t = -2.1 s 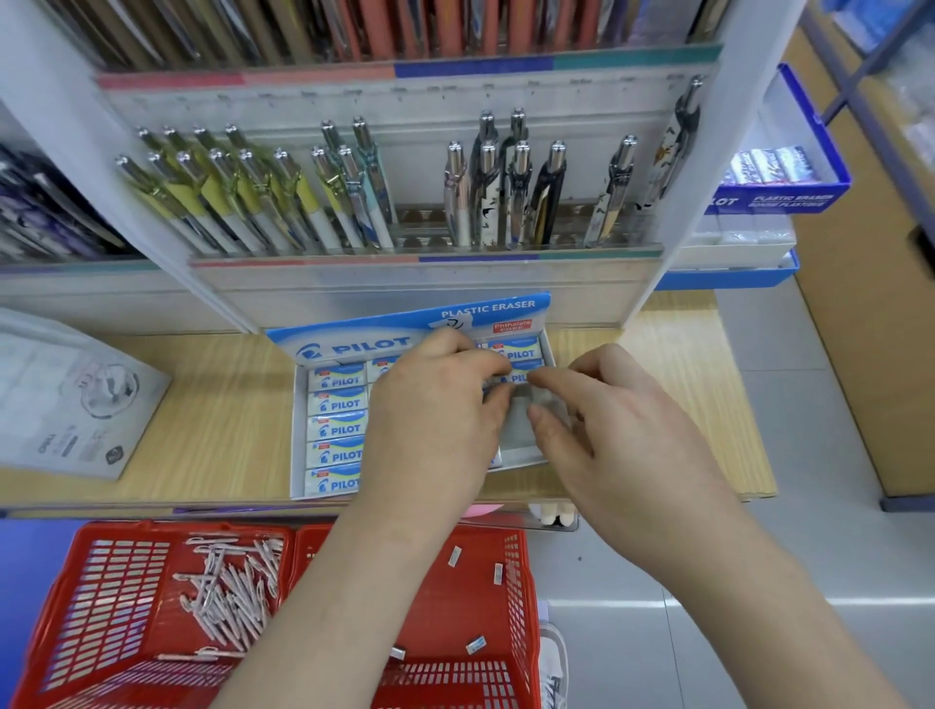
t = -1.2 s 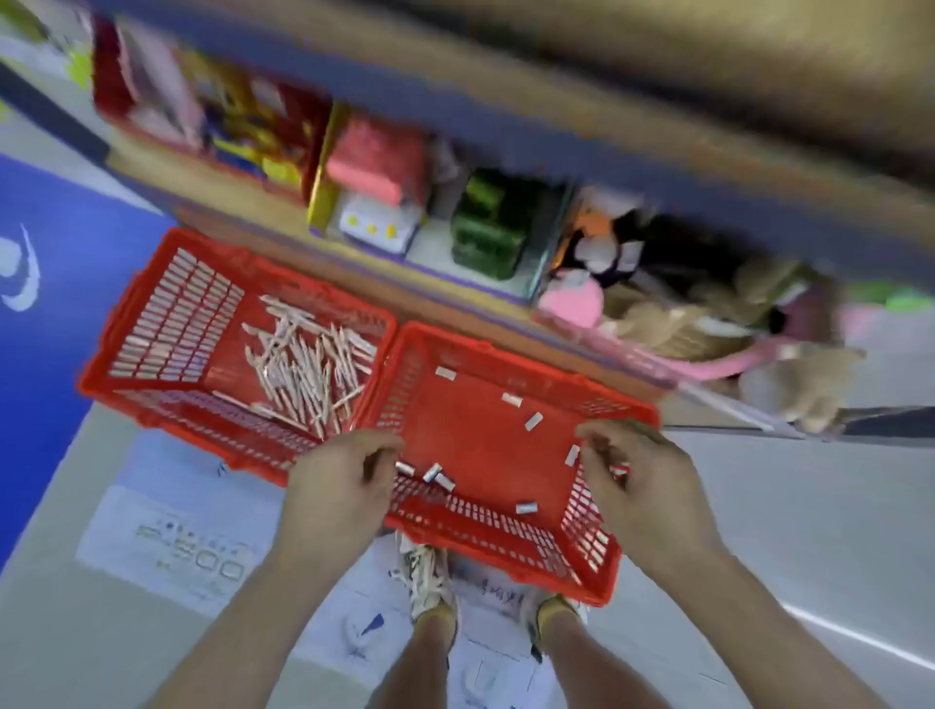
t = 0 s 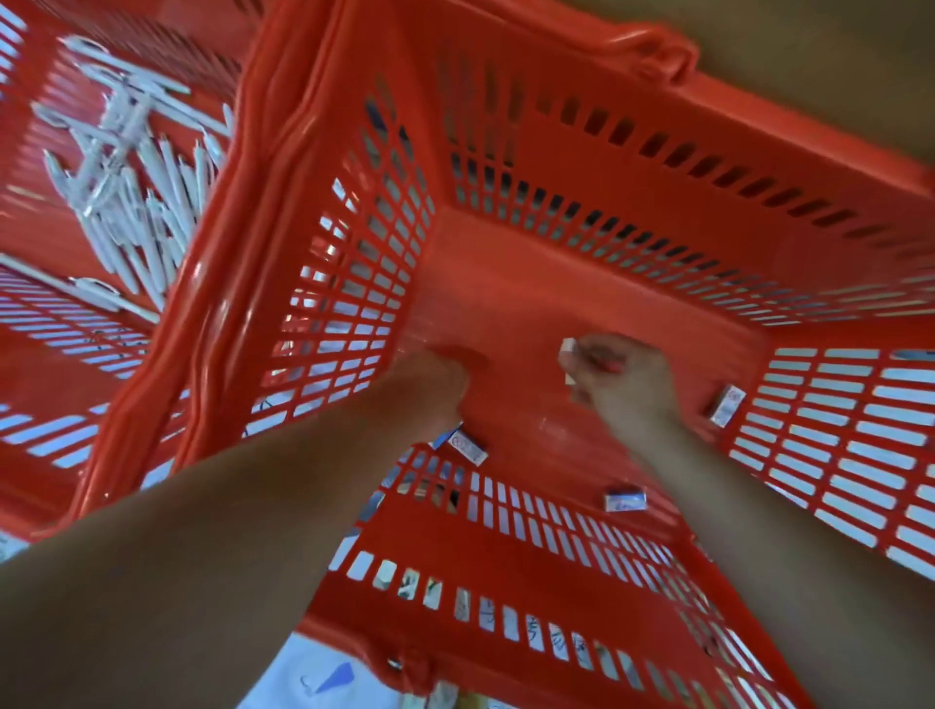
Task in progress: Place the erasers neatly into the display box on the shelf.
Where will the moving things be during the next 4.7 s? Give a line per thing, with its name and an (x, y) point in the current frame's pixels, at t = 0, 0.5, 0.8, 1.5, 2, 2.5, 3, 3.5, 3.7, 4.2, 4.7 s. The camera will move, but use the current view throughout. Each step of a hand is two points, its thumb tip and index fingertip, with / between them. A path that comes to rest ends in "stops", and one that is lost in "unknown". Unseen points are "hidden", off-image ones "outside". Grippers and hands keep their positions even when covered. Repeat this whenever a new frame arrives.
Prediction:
Pilot eraser: (444, 436) (495, 420) hidden hidden hidden hidden hidden hidden hidden hidden hidden
Pilot eraser: (568, 355) (607, 399) hidden hidden hidden hidden hidden hidden hidden hidden hidden
Pilot eraser: (573, 377) (617, 442) outside hidden hidden hidden hidden hidden hidden hidden hidden
Pilot eraser: (511, 238) (622, 302) hidden hidden hidden hidden hidden hidden hidden hidden hidden
left hand: (451, 404)/(447, 385) (505, 390)/(503, 387) (780, 300)/(747, 282) unknown
right hand: (562, 347)/(566, 350) (596, 393)/(575, 361) (830, 274)/(824, 355) unknown

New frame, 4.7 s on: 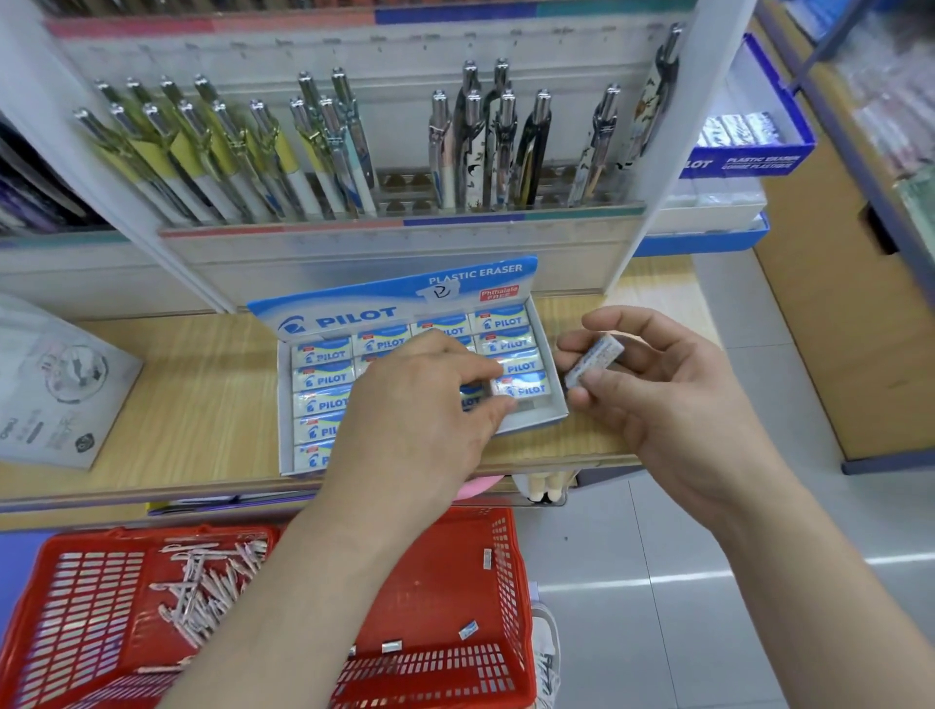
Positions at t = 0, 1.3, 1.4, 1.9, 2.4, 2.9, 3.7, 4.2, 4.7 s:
Pilot eraser: (595, 361) (536, 343) (559, 347) (515, 397) (510, 419) stops
Pilot eraser: (473, 392) (493, 375) (492, 386) (427, 418) hidden hidden (285, 413) (275, 413) (309, 348)
left hand: (516, 393)/(506, 363) (585, 369)/(588, 294) (581, 369)/(585, 296) (513, 416)/(511, 409) (504, 411)/(502, 417) (458, 433)/(517, 394) (324, 432)/(294, 391) (267, 408)/(275, 360) (307, 358)/(289, 331)
right hand: (575, 382)/(575, 330) (558, 353)/(543, 336) (563, 349)/(555, 335) (538, 399)/(533, 389) (525, 413)/(530, 411) (527, 391)/(540, 375) (291, 413)/(312, 390) (246, 382)/(278, 337) (348, 365)/(336, 339)

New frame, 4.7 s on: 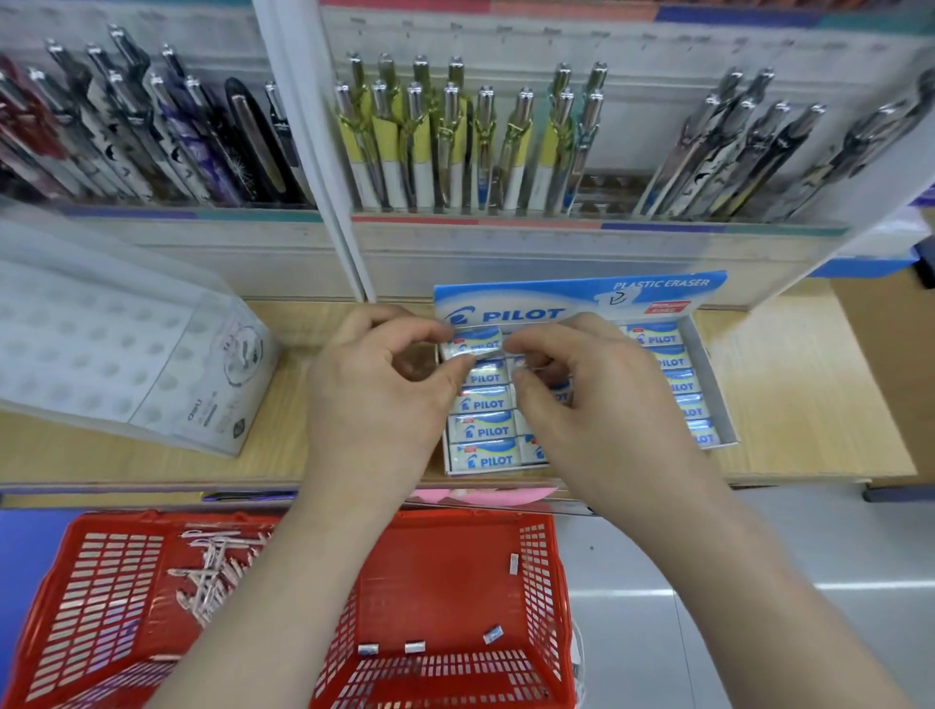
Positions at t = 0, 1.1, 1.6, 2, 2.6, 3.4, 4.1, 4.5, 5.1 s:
Pilot eraser: (513, 563) (513, 563) (513, 563) (513, 563) (510, 551) (455, 584) (449, 583) (367, 629) (328, 631)
Pilot eraser: (492, 634) (492, 634) (492, 634) (493, 615) hidden hidden hidden (402, 645) (416, 644)
Pilot eraser: (413, 646) (413, 646) (413, 646) (413, 646) (414, 619) (415, 580) (423, 583) (397, 594) (161, 697)
Pilot eraser: (368, 649) hidden hidden hidden hidden (423, 621) (405, 602) outside outside
left hand: (469, 355)/(457, 326) (333, 663)/(354, 649) unknown
right hand: (518, 365)/(499, 337) (506, 624)/(492, 623) (479, 646)/(489, 632) (478, 620)/(491, 606) (495, 567)/(503, 547) (457, 582)/(453, 581) (445, 572)/(440, 576) (359, 618)/(358, 616) (304, 674)/(333, 624)

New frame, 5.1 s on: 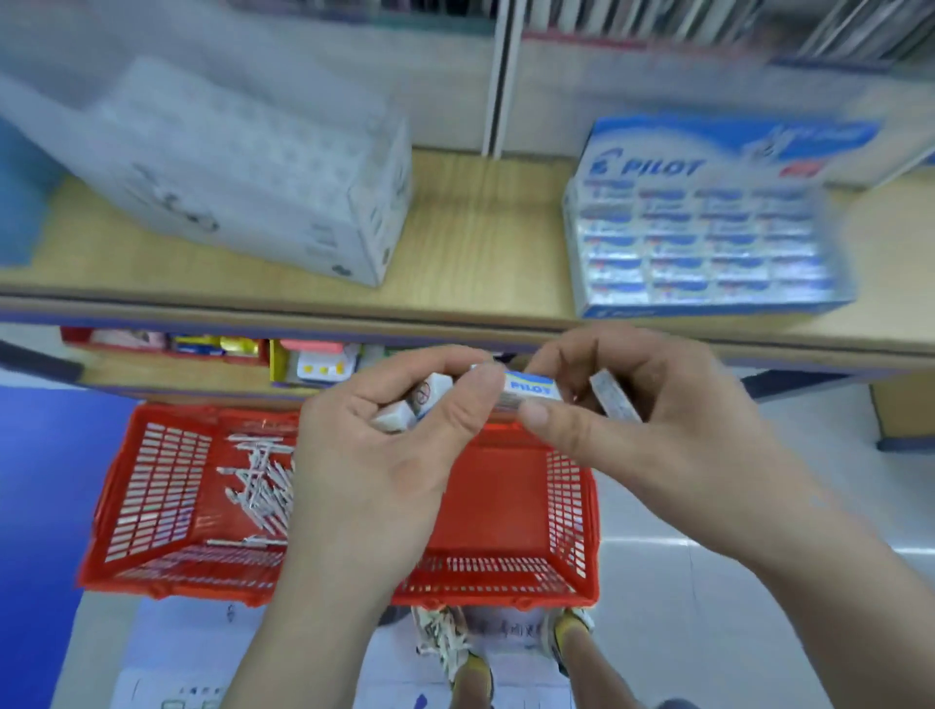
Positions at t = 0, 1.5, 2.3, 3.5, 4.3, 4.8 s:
Pilot eraser: (527, 389) (615, 215) (630, 208) stops
Pilot eraser: (614, 396) hidden (732, 160) (620, 244) (623, 238) (625, 233)
Pilot eraser: (430, 393) (569, 224) (671, 197) (568, 249) (662, 237) (696, 209)
Pilot eraser: (393, 418) hidden (621, 223) (546, 261) (626, 269) (593, 258)
left hand: (515, 367)/(501, 357) (600, 214)/(594, 176) (734, 199)/(733, 113) (610, 252)/(604, 210) (653, 278)/(705, 162) (702, 208)/(681, 268)
right hand: (515, 416)/(523, 392) (620, 220)/(632, 209) (760, 183)/(714, 147) (623, 260)/(636, 220) (662, 246)/(650, 249) (699, 234)/(667, 223)

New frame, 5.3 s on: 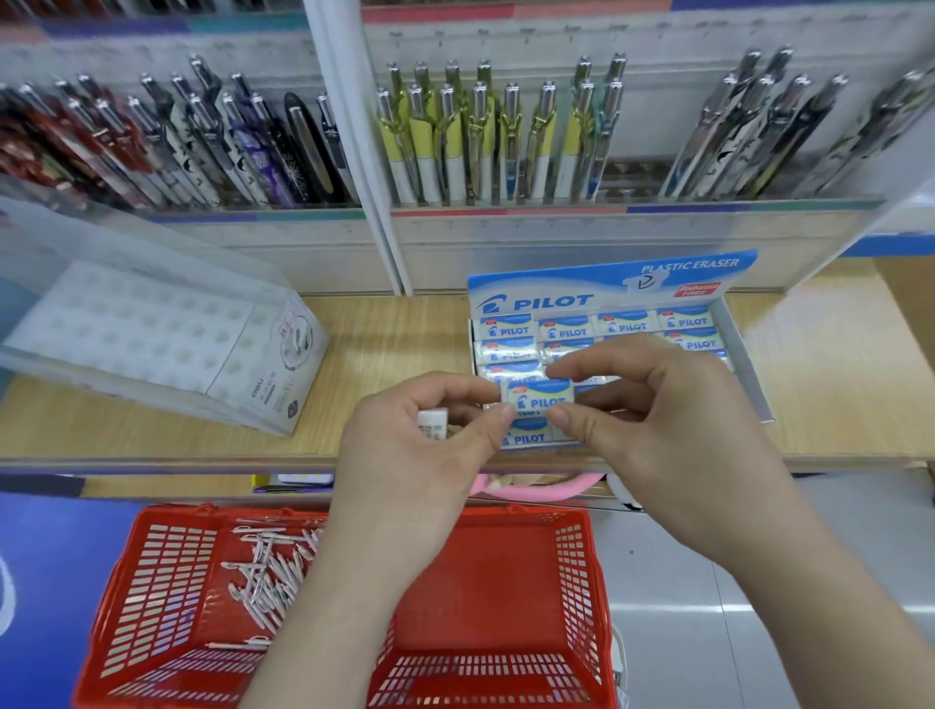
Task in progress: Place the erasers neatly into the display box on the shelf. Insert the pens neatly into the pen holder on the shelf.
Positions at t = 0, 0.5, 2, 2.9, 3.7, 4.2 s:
Pilot eraser: (536, 398) (518, 402) (516, 405) (516, 405) hidden hidden
Pilot eraser: (432, 424) (437, 420) (535, 437) (515, 431) hidden hidden
left hand: (520, 405)/(514, 398) (503, 399)/(496, 376) (504, 415)/(507, 419) (496, 422)/(492, 379) (342, 509)/(367, 490) outside
right hand: (542, 411)/(544, 380) (524, 410)/(534, 390) (545, 439)/(548, 428) (516, 411)/(536, 398) (484, 446)/(455, 420) (226, 678)/(215, 662)

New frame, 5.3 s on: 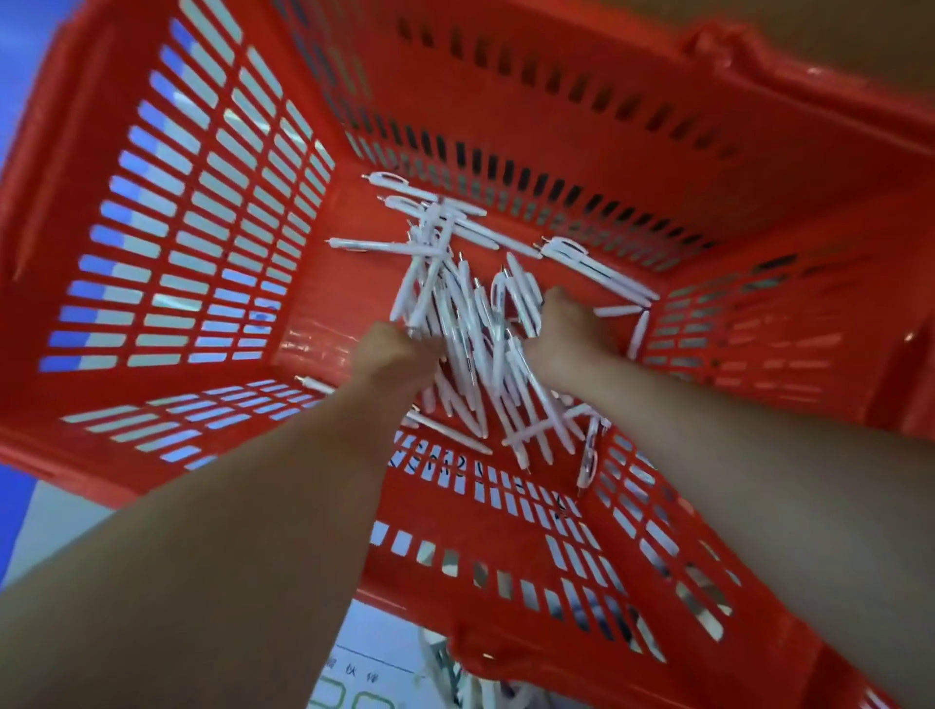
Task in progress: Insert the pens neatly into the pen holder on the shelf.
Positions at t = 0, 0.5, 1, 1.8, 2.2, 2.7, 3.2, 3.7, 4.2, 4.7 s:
bunch of white pens: (523, 329) (625, 331) hidden hidden hidden hidden hidden hidden hidden hidden
left hand: (440, 339)/(424, 355) (462, 308)/(504, 331) unknown
right hand: (546, 337)/(550, 311) (575, 328)/(535, 335) unknown

